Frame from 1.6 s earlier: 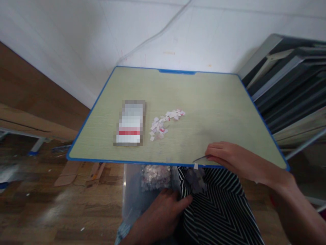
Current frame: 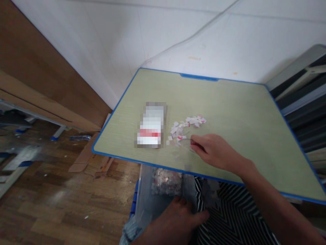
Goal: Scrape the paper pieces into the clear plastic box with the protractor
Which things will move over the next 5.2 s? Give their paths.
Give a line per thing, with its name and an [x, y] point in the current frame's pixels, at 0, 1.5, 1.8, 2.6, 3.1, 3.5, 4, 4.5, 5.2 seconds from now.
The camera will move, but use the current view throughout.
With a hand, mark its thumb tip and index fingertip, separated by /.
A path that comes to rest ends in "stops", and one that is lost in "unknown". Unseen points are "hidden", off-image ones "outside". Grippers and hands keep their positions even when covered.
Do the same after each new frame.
clear plastic protractor: [188, 142] [189, 145] [183, 149] [185, 154] [195, 148] [196, 140] [197, 142] [182, 141] [186, 136]
batch of white and red paper pieces: hidden [179, 140] [180, 140] [180, 140] [180, 140] [185, 148] [184, 153] stops
right hand: [194, 145]/[198, 151] [193, 147]/[200, 154] [188, 152]/[192, 157] [188, 156]/[194, 162] [197, 145]/[204, 152] [200, 141]/[206, 148] [201, 141]/[206, 148] [187, 140]/[191, 147] [190, 137]/[195, 142]

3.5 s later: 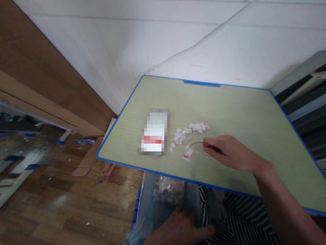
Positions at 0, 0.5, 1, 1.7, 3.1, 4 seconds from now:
clear plastic protractor: [199, 147] [201, 149] [185, 148] [189, 143] [231, 155] [243, 181]
batch of white and red paper pieces: [188, 155] [188, 160] [188, 160] [188, 160] [224, 182] hidden
left hand: [197, 238]/[210, 230] [200, 239]/[210, 230] [199, 240]/[209, 230] [202, 241]/[208, 231] [192, 242]/[209, 228] [188, 236]/[210, 228]
right hand: [203, 148]/[210, 156] [205, 148]/[210, 155] [191, 147]/[195, 154] [194, 144]/[199, 150] [236, 158]/[233, 165] [253, 186]/[252, 194]

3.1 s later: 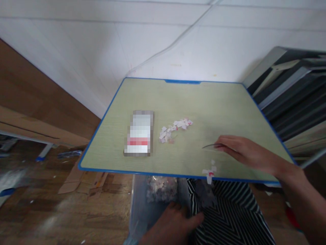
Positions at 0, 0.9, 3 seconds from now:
clear plastic protractor: [213, 146] [225, 168] [221, 162]
left hand: [188, 235]/[202, 218] [184, 229]/[202, 217] [198, 231]/[196, 220]
right hand: [217, 148]/[216, 155] [232, 171]/[233, 179] [213, 160]/[211, 165]

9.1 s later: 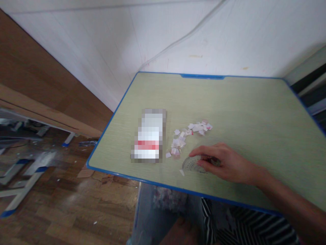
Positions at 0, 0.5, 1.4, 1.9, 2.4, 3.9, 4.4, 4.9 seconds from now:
clear plastic protractor: [195, 165] [194, 166] [197, 156] [198, 160] [199, 156] [202, 151] [189, 150] [188, 150]
scattered white and pink paper pieces: [178, 145] [178, 145] [179, 155] [179, 158] [182, 158] [201, 158] [193, 158] [193, 158]
right hand: [195, 161]/[186, 159] [198, 159]/[190, 158] [199, 152]/[191, 150] [200, 155]/[192, 154] [201, 151]/[193, 150] [205, 149]/[197, 147] [197, 149]/[187, 146] [191, 149]/[182, 146]

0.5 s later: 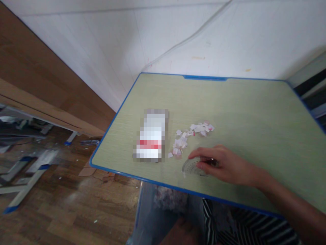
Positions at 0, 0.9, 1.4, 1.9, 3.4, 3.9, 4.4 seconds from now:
clear plastic protractor: [196, 167] [198, 156] [199, 161] [200, 156] [204, 152] [191, 151] [189, 151]
scattered white and pink paper pieces: [180, 146] [181, 155] [181, 159] [183, 158] [203, 158] [194, 159] [194, 159]
right hand: [200, 160]/[191, 159] [201, 152]/[193, 151] [201, 155]/[193, 154] [203, 152]/[195, 150] [207, 149]/[198, 147] [198, 149]/[189, 146] [193, 149]/[183, 146]

